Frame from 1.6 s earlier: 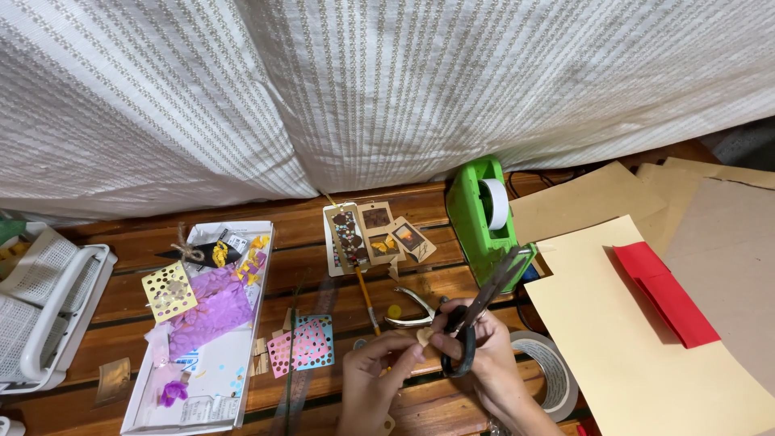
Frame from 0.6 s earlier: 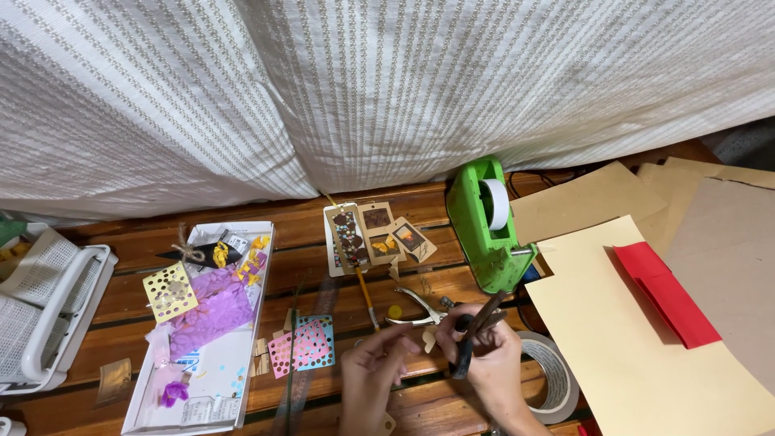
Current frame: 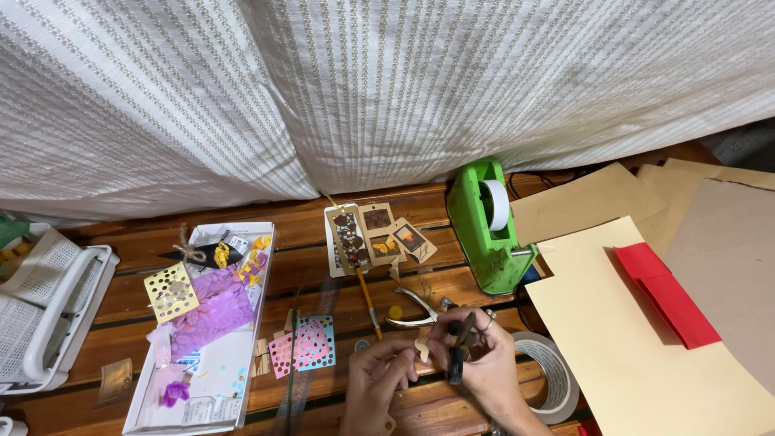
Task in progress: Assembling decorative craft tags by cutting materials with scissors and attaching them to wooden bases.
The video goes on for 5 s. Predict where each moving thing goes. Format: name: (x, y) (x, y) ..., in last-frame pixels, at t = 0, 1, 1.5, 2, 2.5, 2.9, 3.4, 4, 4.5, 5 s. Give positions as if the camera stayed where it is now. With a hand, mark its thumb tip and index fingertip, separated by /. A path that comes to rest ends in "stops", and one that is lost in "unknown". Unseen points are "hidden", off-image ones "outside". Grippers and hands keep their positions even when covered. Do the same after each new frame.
black-handled scissors: (461, 340) (470, 316) (470, 315) (471, 319) (468, 342) (459, 361) (470, 339) (473, 316) (474, 312) (478, 311)
left hand: (411, 351)/(424, 355) (421, 353)/(424, 352) (417, 350)/(422, 344) (423, 352)/(421, 346) (418, 347)/(413, 343) (419, 353)/(419, 329) (403, 341)/(411, 328) (414, 349)/(425, 344) (418, 354)/(426, 343) (420, 350)/(432, 349)

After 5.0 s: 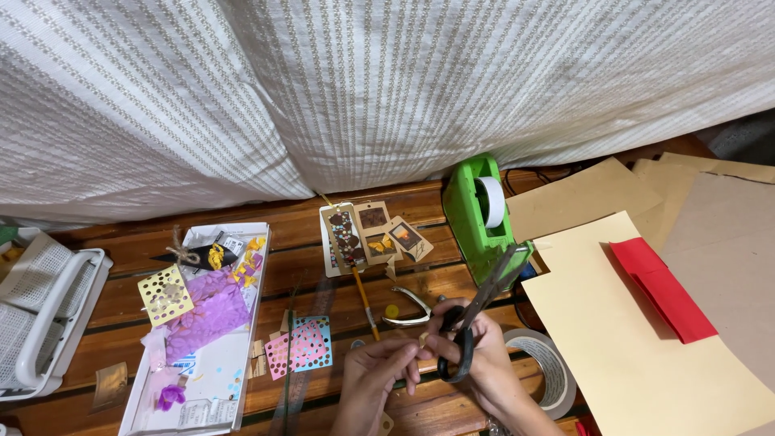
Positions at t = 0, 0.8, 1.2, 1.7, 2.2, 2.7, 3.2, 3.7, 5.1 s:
black-handled scissors: (473, 309) (474, 314) (469, 322) (474, 316) (477, 324) (479, 317) (476, 314) (465, 309) (444, 343)
small tan paper cutout: (420, 344) (422, 347) (419, 348) (422, 347) (423, 344) (411, 343) (421, 344) (420, 353) (423, 309)
left hand: (416, 348)/(428, 347) (420, 360)/(428, 355) (422, 357)/(422, 356) (428, 363)/(426, 358) (415, 350)/(430, 355) (413, 352)/(413, 353) (426, 358)/(416, 341) (420, 358)/(422, 363) (424, 313)/(426, 318)
right hand: (426, 340)/(432, 317) (424, 346)/(433, 324) (422, 348)/(430, 327) (425, 345)/(432, 323) (428, 347)/(435, 321) (430, 342)/(434, 321) (424, 344)/(432, 325) (425, 348)/(423, 327) (451, 392)/(411, 369)

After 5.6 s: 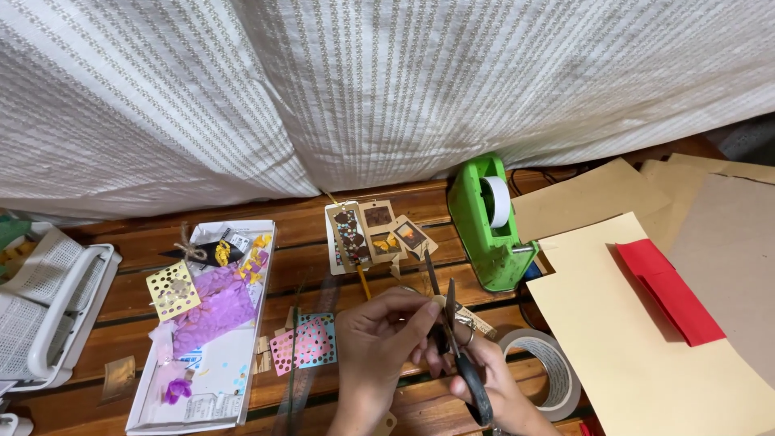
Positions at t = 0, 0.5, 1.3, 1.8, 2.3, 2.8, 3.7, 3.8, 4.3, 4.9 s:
black-handled scissors: (449, 333) (450, 329) (443, 328) (445, 328) (438, 328) (472, 316) (531, 305) (536, 307) (539, 332) (453, 339)
small tan paper cutout: (437, 302) (441, 298) (431, 295) (431, 298) (423, 301) (424, 322) (463, 342) (463, 336) (465, 325) (440, 303)
left hand: (435, 305)/(437, 309) (441, 305)/(444, 306) (429, 301)/(431, 300) (429, 303)/(432, 305) (423, 304)/(425, 307) (426, 325)/(422, 330) (464, 347)/(458, 340) (463, 333)/(460, 337) (465, 326)/(466, 328) (438, 309)/(436, 313)
right hand: (454, 379)/(423, 313) (452, 374)/(433, 354) (443, 371)/(425, 333) (443, 369)/(422, 327) (438, 369)/(419, 325) (457, 352)/(440, 308) (468, 323)/(487, 301) (470, 323)/(491, 300) (468, 334)/(492, 311) (450, 383)/(423, 319)

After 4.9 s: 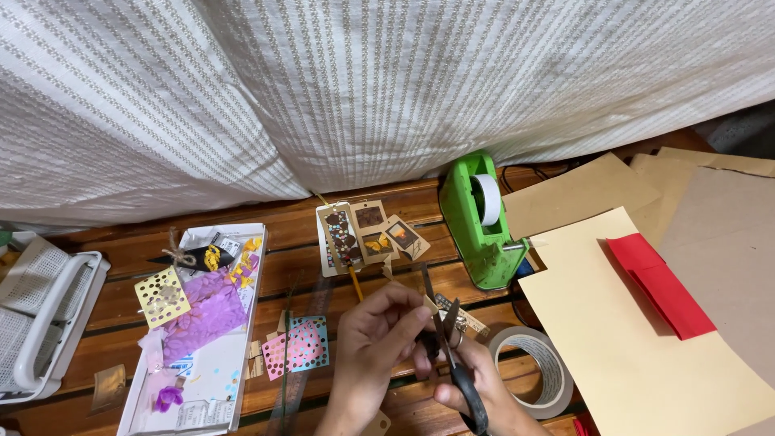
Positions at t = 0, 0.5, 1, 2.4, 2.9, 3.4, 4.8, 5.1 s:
black-handled scissors: (444, 340) (447, 334) (443, 332) (436, 331) (464, 324) (482, 313) (416, 362) (418, 355)
small tan paper cutout: (430, 305) (435, 304) (430, 305) (423, 306) (437, 308) (428, 347) (401, 335) (407, 333)
left hand: (428, 311)/(426, 315) (433, 310)/(434, 314) (429, 311)/(428, 316) (423, 311)/(423, 318) (436, 314)/(437, 314) (426, 369)/(424, 349) (398, 342)/(400, 348) (404, 340)/(408, 345)
right hand: (440, 385)/(414, 321) (438, 380)/(420, 346) (436, 383)/(416, 344) (430, 383)/(417, 348) (458, 368)/(440, 358) (441, 346)/(438, 318) (410, 406)/(382, 362) (410, 403)/(389, 354)

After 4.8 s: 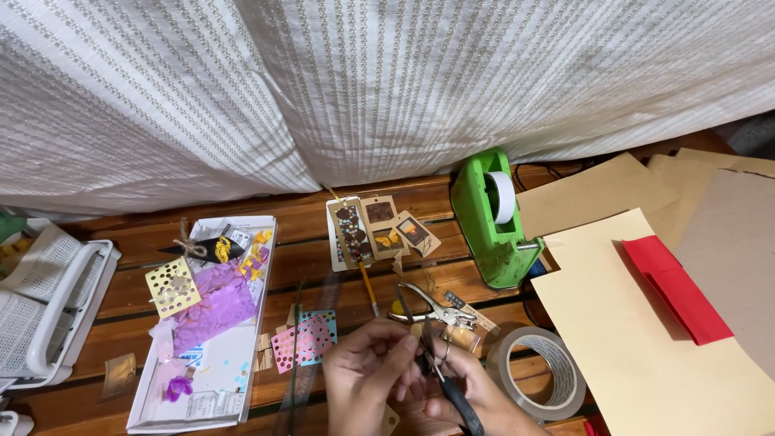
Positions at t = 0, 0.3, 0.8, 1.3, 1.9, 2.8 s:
black-handled scissors: (431, 360) (433, 353) (434, 352) (431, 347) (466, 288) (475, 281)
left hand: (413, 339)/(415, 345) (420, 338)/(423, 342) (421, 337)/(422, 339) (415, 337)/(412, 341) (408, 328)/(417, 333) (421, 333)/(423, 329)
right hand: (426, 404)/(396, 358) (426, 401)/(402, 351) (428, 399)/(410, 348) (423, 399)/(415, 350) (478, 330)/(483, 289) (486, 294)/(500, 310)

